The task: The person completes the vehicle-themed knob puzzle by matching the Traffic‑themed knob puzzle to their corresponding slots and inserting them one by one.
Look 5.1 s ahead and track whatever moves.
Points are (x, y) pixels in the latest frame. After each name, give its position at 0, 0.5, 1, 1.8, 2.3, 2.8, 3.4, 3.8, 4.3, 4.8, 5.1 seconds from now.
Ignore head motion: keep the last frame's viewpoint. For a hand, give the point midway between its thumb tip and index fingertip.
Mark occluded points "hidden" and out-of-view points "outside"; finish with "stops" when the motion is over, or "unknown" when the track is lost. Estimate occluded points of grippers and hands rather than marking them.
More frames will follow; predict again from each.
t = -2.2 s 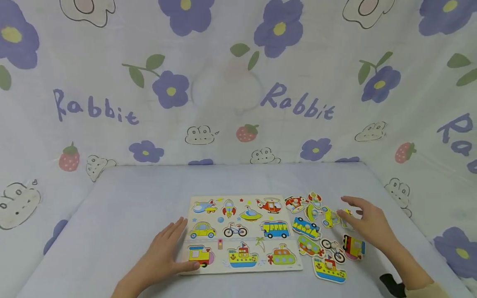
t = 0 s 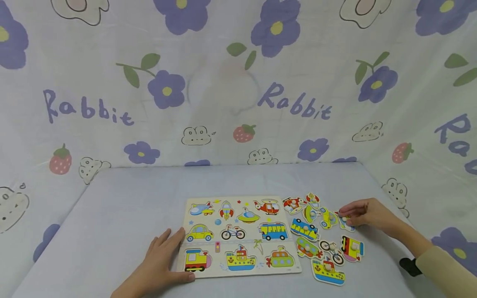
blue and yellow airplane puzzle piece: (345, 221) (346, 221) (343, 220) (304, 212) (279, 215) (262, 214) (229, 211) (217, 208) (206, 211) (206, 212) (200, 212)
right hand: (337, 211) (337, 210) (336, 207) (304, 202) (281, 205) (264, 204) (235, 200) (224, 197) (215, 200) (214, 201) (209, 200)

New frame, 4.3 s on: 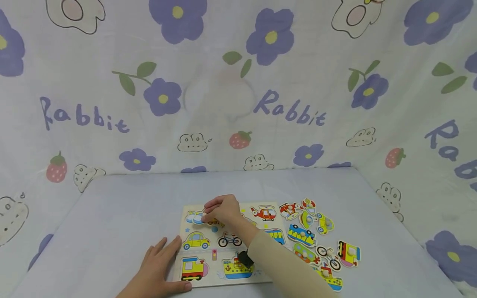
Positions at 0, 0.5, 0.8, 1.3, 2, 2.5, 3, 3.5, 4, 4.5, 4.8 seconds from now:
right hand: (211, 206) (210, 207) (205, 206) (205, 205) (205, 205) (205, 205) (213, 203) (255, 193) (278, 188) (298, 185) (310, 189)

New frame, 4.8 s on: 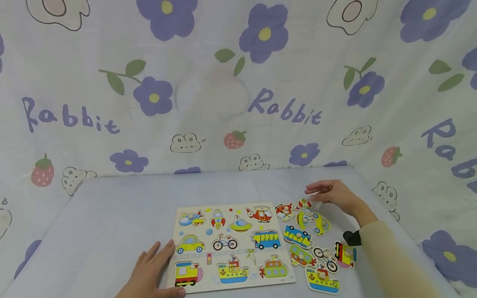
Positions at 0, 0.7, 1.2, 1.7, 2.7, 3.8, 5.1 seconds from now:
red-finned rocket puzzle piece: (305, 205) (305, 205) (305, 206) (304, 205) (300, 196) (259, 200) (221, 213)
right hand: (306, 189) (310, 197) (304, 198) (303, 200) (296, 190) (261, 193) (230, 201)

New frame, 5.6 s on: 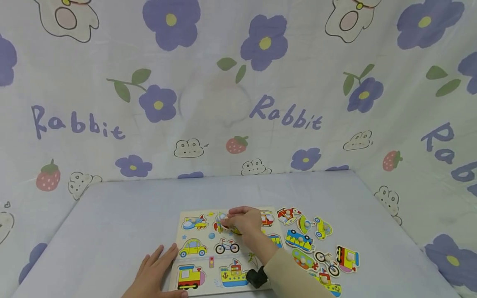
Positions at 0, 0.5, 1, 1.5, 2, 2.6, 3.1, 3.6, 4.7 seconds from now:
right hand: (231, 208) (232, 210) (232, 212) (227, 218) (228, 214) (230, 214) (227, 212) stops

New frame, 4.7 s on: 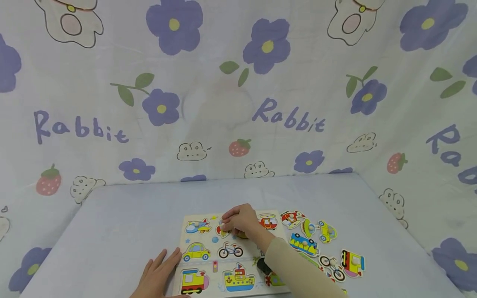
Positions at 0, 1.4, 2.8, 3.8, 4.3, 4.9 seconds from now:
yellow flying saucer puzzle piece: (308, 228) (308, 228) (307, 227) (296, 224) (289, 226) (280, 230)
right hand: (228, 216) (295, 204) (307, 217) (296, 216) (291, 218) (281, 220)

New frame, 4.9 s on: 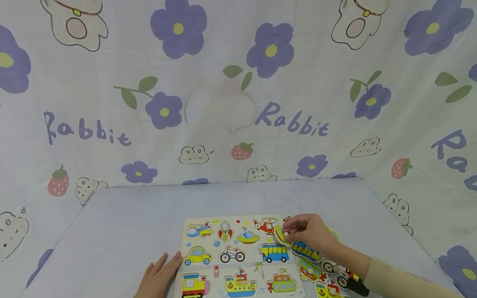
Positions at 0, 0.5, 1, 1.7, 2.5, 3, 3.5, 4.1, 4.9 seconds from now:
yellow flying saucer puzzle piece: (282, 235) (271, 238) (263, 239) (249, 239) (251, 236) (247, 238) stops
right hand: (284, 224) (273, 227) (266, 229) (253, 229) (254, 226) stops

